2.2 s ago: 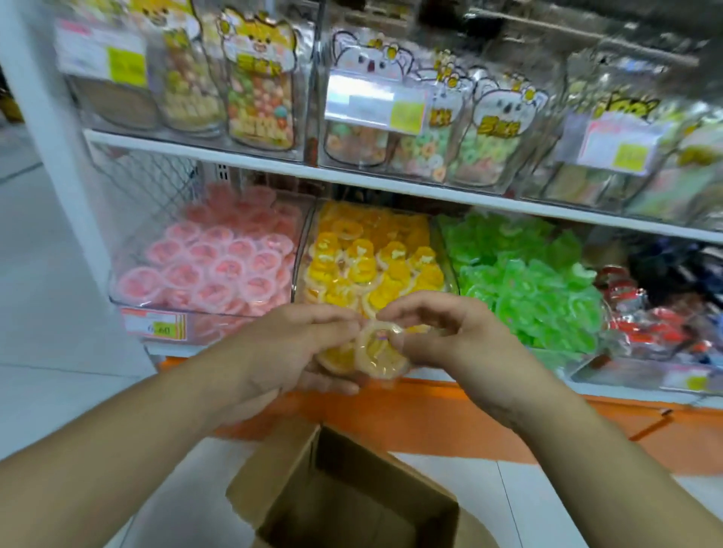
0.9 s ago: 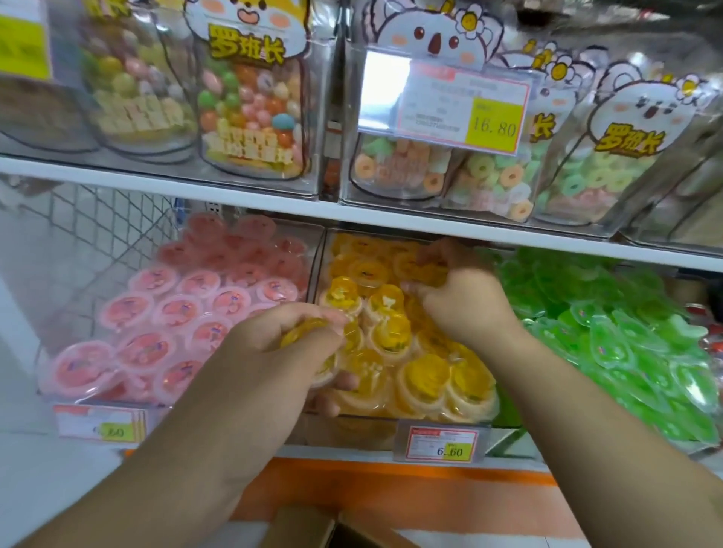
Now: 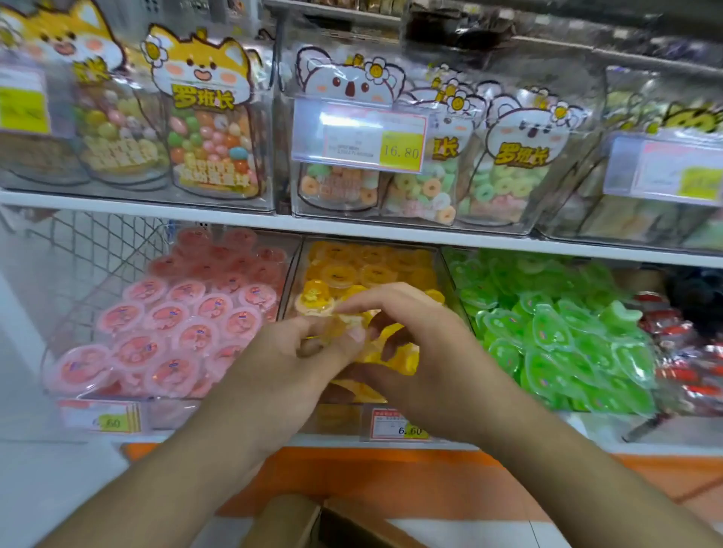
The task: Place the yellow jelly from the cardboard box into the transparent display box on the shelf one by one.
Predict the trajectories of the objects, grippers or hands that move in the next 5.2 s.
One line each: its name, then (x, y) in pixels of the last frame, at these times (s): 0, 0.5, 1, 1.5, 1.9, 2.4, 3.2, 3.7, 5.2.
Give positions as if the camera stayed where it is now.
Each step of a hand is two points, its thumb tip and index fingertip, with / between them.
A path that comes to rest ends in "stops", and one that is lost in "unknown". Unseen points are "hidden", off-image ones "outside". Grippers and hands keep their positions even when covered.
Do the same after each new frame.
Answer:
yellow jelly cup: (345, 328) (388, 312) (424, 273) (425, 281) (427, 290) (443, 326) hidden hidden hidden
yellow jelly cup: hidden hidden hidden hidden hidden hidden outside outside (423, 295)
left hand: (359, 329)/(369, 329) (378, 314)/(385, 318) (345, 311)/(339, 278) (314, 332)/(306, 286) (314, 332)/(306, 286) (384, 464)/(390, 429) outside outside (316, 330)/(324, 306)
right hand: (358, 363)/(345, 318) (384, 350)/(385, 289) (412, 282)/(432, 259) (406, 289)/(416, 271) (409, 291)/(414, 274) (439, 403)/(433, 381) outside outside (414, 306)/(427, 290)

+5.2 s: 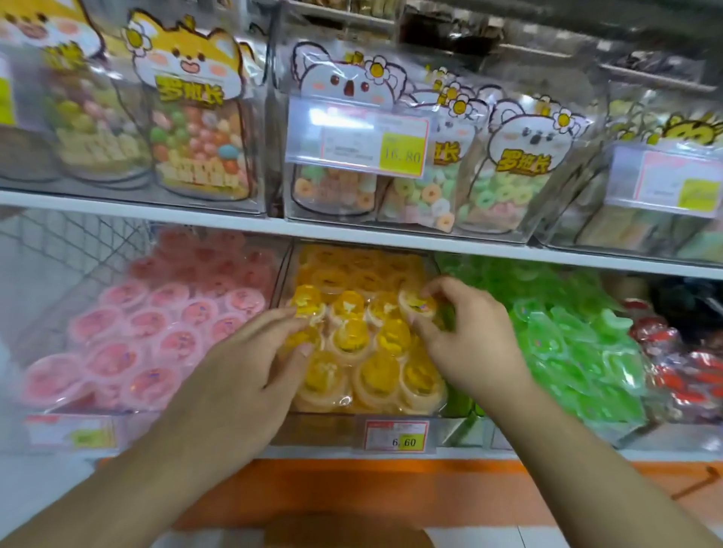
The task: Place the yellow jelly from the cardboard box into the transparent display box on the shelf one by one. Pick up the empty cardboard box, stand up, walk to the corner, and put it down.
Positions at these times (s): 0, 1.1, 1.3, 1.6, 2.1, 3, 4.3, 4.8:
open cardboard box: (348, 531) (348, 531) (348, 531) outside outside hidden hidden outside
left hand: (309, 340)/(317, 313) (340, 472)/(347, 445) outside outside outside unknown
right hand: (409, 313)/(422, 297) (451, 423)/(441, 409) outside/(430, 538) outside outside/(407, 544) outside outside outside

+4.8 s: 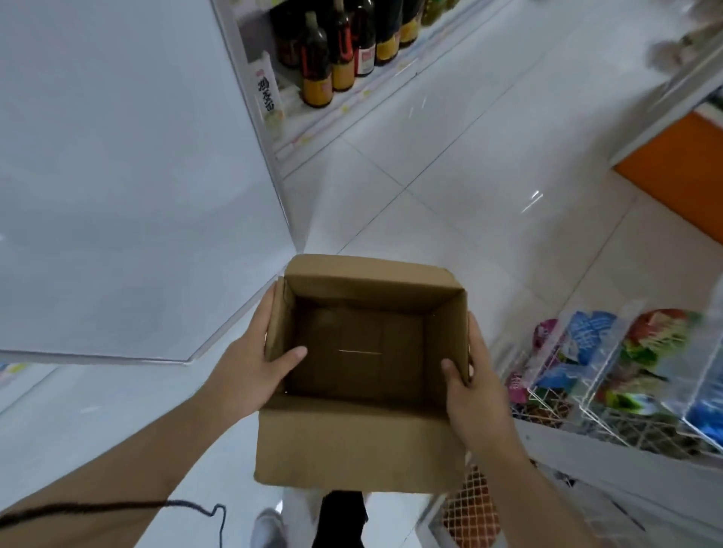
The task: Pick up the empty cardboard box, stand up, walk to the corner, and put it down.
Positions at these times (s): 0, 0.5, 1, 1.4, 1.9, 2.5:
open cardboard box: (364, 356) (425, 201) (427, 111) (374, 90) (335, 139) (312, 176)
left hand: (310, 342)/(273, 277) (378, 206)/(347, 159) (385, 132)/(348, 98) (344, 112)/(308, 100) (317, 154)/(284, 148) (294, 185)/(258, 182)
right hand: (446, 355)/(476, 306) (490, 201)/(513, 153) (472, 98)/(473, 59) (406, 66)/(400, 35) (351, 117)/(339, 96) (328, 158)/(317, 135)

